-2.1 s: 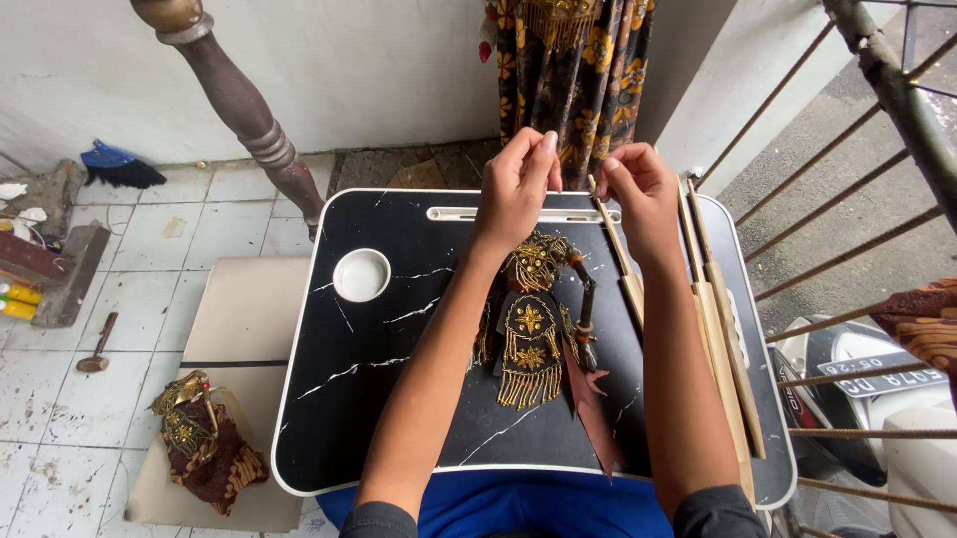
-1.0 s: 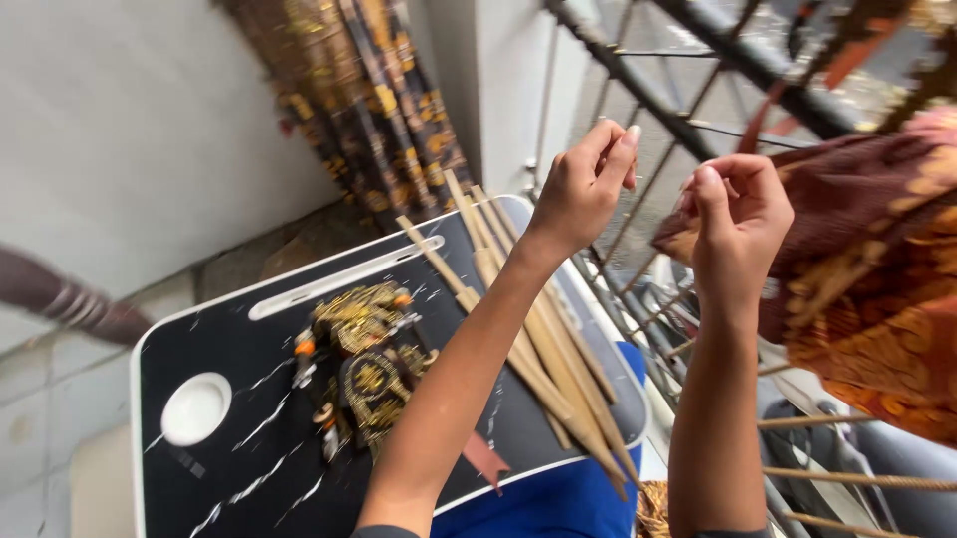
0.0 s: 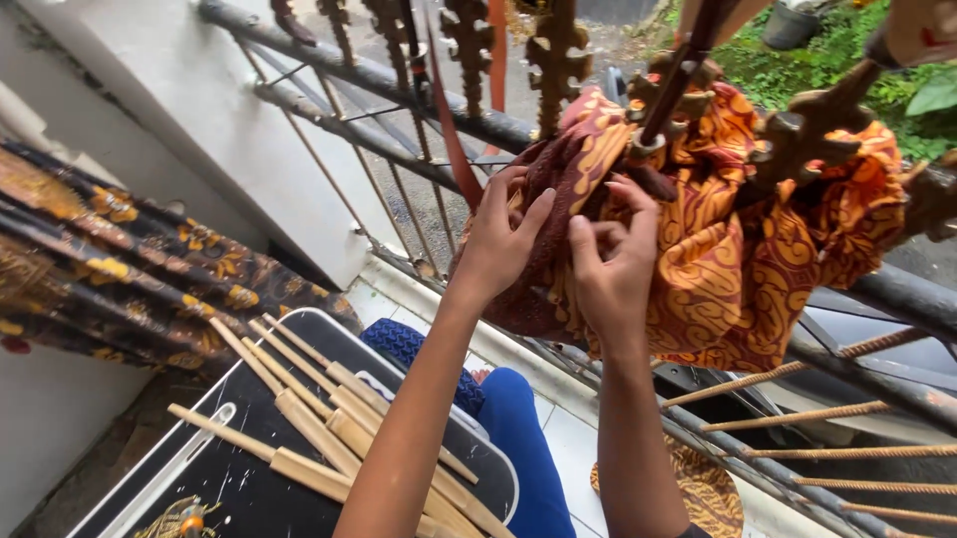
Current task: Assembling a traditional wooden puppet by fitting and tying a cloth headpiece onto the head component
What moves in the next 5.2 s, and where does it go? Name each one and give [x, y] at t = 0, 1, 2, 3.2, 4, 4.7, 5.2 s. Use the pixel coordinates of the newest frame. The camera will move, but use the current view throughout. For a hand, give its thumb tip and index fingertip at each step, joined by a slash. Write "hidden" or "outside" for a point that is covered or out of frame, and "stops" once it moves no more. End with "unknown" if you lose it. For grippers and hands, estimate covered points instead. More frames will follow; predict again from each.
maroon and orange batik cloth: [556, 217] [542, 231] [124, 355] outside outside outside outside
left hand: [555, 193]/[531, 169] [530, 220]/[503, 175] outside outside outside outside outside
right hand: [580, 218]/[615, 184] [534, 260]/[517, 232] [143, 370]/[99, 297] outside outside outside outside

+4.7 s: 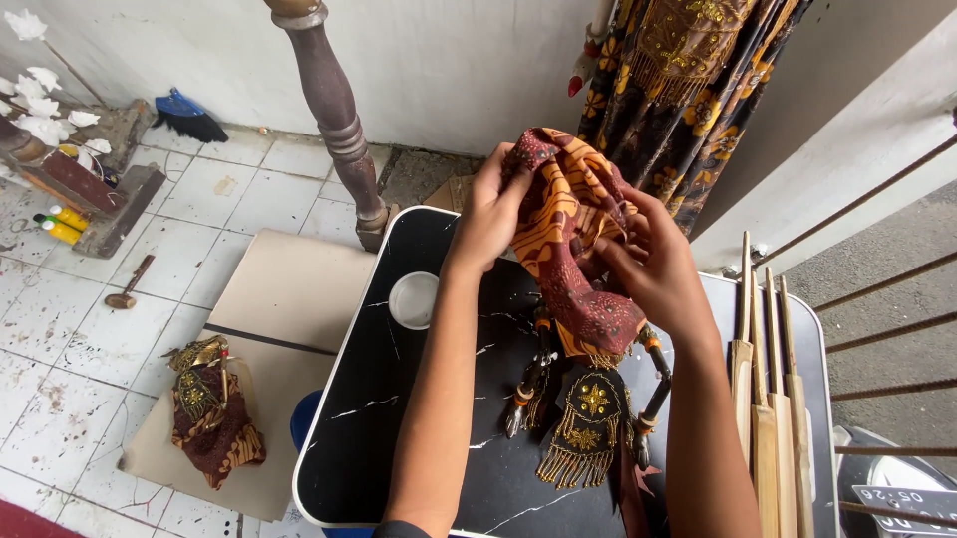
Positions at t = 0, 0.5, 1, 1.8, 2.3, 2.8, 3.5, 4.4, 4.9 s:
maroon and orange batik cloth: [576, 239] [567, 251] [561, 249] [583, 270] [582, 279] [587, 266] [579, 282] [600, 270] [583, 253]
left hand: [533, 163]/[546, 159] [535, 181]/[542, 164] [506, 192]/[496, 143] [512, 160]/[522, 157] [594, 215]/[572, 157] [553, 192]/[572, 154] [545, 191]/[553, 174] [565, 202]/[579, 207] [528, 168]/[532, 173]
right hand: [591, 245]/[614, 188] [576, 267]/[604, 223] [620, 235]/[623, 222] [703, 206]/[682, 209] [659, 228]/[645, 216] [676, 224]/[665, 214] [665, 221]/[645, 209] [668, 210]/[704, 175] [622, 255]/[671, 211]

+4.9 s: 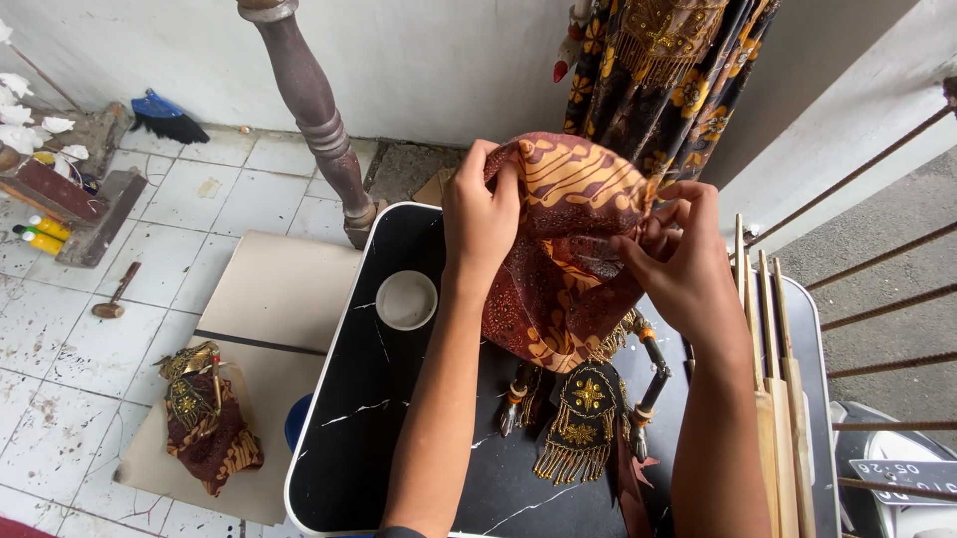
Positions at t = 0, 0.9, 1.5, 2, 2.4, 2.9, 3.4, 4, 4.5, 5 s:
maroon and orange batik cloth: [568, 247] [564, 240] [576, 248] [556, 234] [581, 218] [596, 245] [551, 229] [584, 238] [604, 251] [574, 233]
left hand: [507, 159]/[512, 164] [569, 231]/[574, 155] [564, 185]/[558, 191] [552, 171]/[534, 188] [535, 169]/[531, 178] [587, 205]/[572, 222] [489, 147]/[491, 172] [498, 161]/[501, 157] [588, 205]/[589, 214] [502, 147]/[507, 133]
right hand: [609, 246]/[658, 198] [651, 207]/[639, 205] [672, 192]/[661, 185] [589, 249]/[579, 210] [675, 198]/[660, 192] [695, 184]/[675, 173] [631, 236]/[630, 218] [669, 207]/[643, 227] [694, 176]/[657, 204] [634, 204]/[692, 162]

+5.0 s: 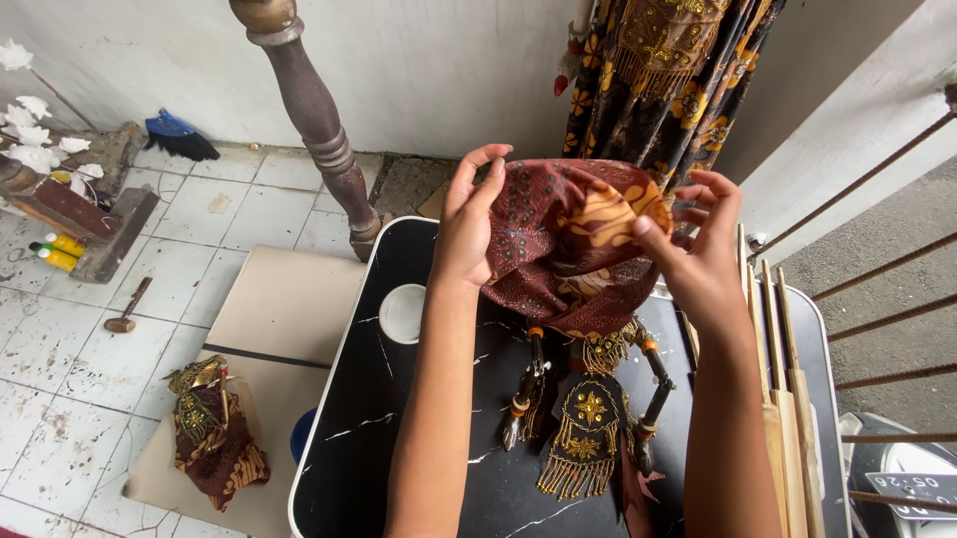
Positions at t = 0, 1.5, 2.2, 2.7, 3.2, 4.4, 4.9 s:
maroon and orange batik cloth: [576, 247] [589, 244] [614, 249] [582, 252] [561, 229] [604, 269] [618, 277]
left hand: [503, 163]/[508, 150] [550, 179]/[545, 199] [614, 248]/[607, 167] [553, 184]/[555, 206] [488, 160]/[507, 177] [520, 206]/[512, 189] [579, 227]/[596, 221]
right hand: [634, 218]/[691, 175] [637, 268]/[688, 188] [679, 220]/[648, 220] [654, 221]/[677, 182] [617, 260]/[603, 242] [718, 196]/[705, 196] [727, 193]/[728, 190]

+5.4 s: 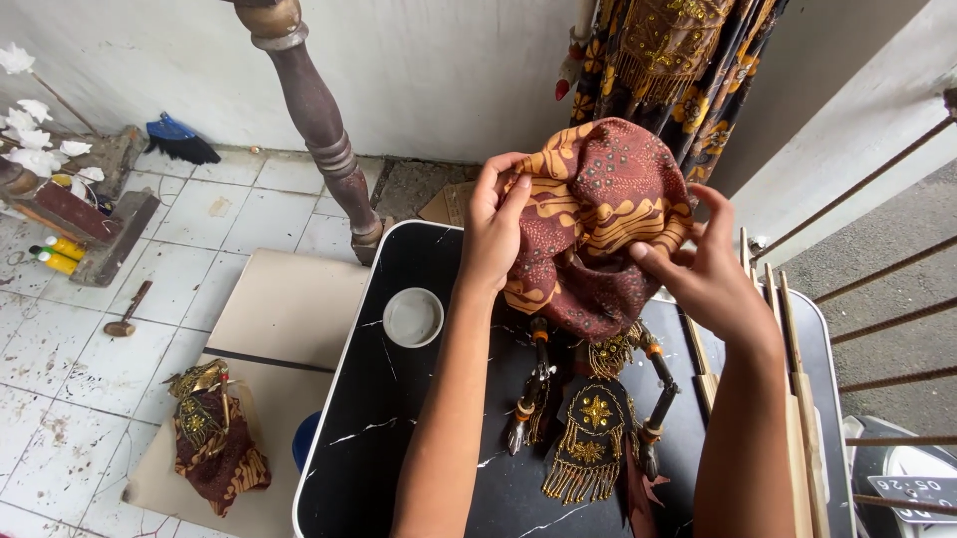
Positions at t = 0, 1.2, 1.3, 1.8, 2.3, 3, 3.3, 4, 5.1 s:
maroon and orange batik cloth: [595, 227] [594, 250] [597, 246] [624, 267] [591, 273] [593, 295] [595, 287] [592, 245] [623, 289]
left hand: [527, 179]/[529, 156] [554, 184]/[546, 191] [529, 181]/[524, 185] [596, 306]/[604, 184] [552, 205]/[569, 202] [542, 200]/[552, 228] [583, 203]/[573, 184] [565, 177]/[559, 184] [602, 251]/[608, 215]
right hand: [629, 251]/[687, 188] [616, 277]/[662, 188] [670, 251]/[675, 191] [690, 233]/[694, 191] [637, 260]/[644, 217] [671, 226]/[644, 222] [685, 203]/[651, 226] [618, 236]/[633, 208] [726, 224]/[697, 169]

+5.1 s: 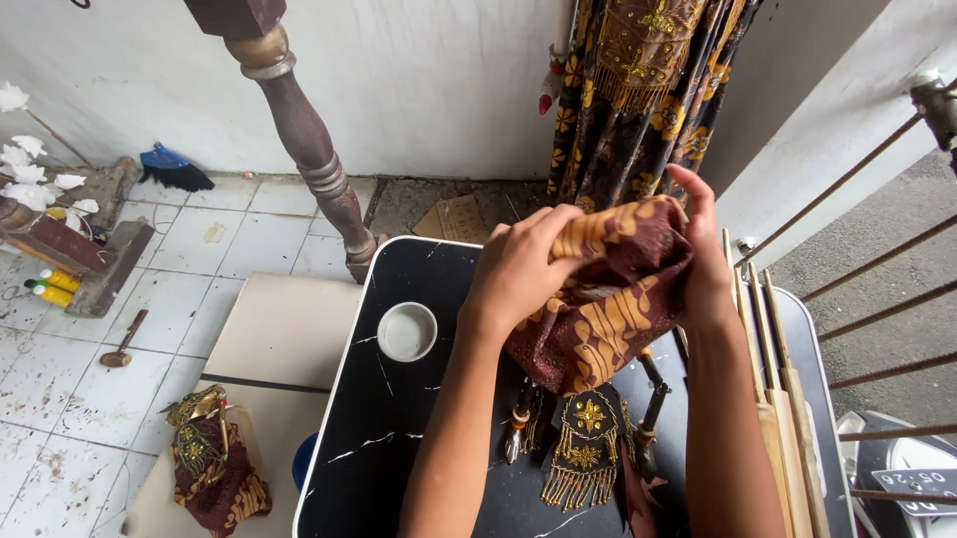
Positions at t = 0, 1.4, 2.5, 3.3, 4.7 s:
maroon and orange batik cloth: [606, 291] [593, 245] [583, 302] [583, 270] [592, 246]
left hand: [584, 256]/[587, 221] [519, 207]/[515, 177] [525, 226]/[536, 230] [490, 181]/[533, 184] [523, 185]/[520, 217]
right hand: [696, 224]/[669, 174] [667, 235]/[672, 203] [638, 259]/[615, 245] [621, 257]/[655, 192] [628, 250]/[675, 200]

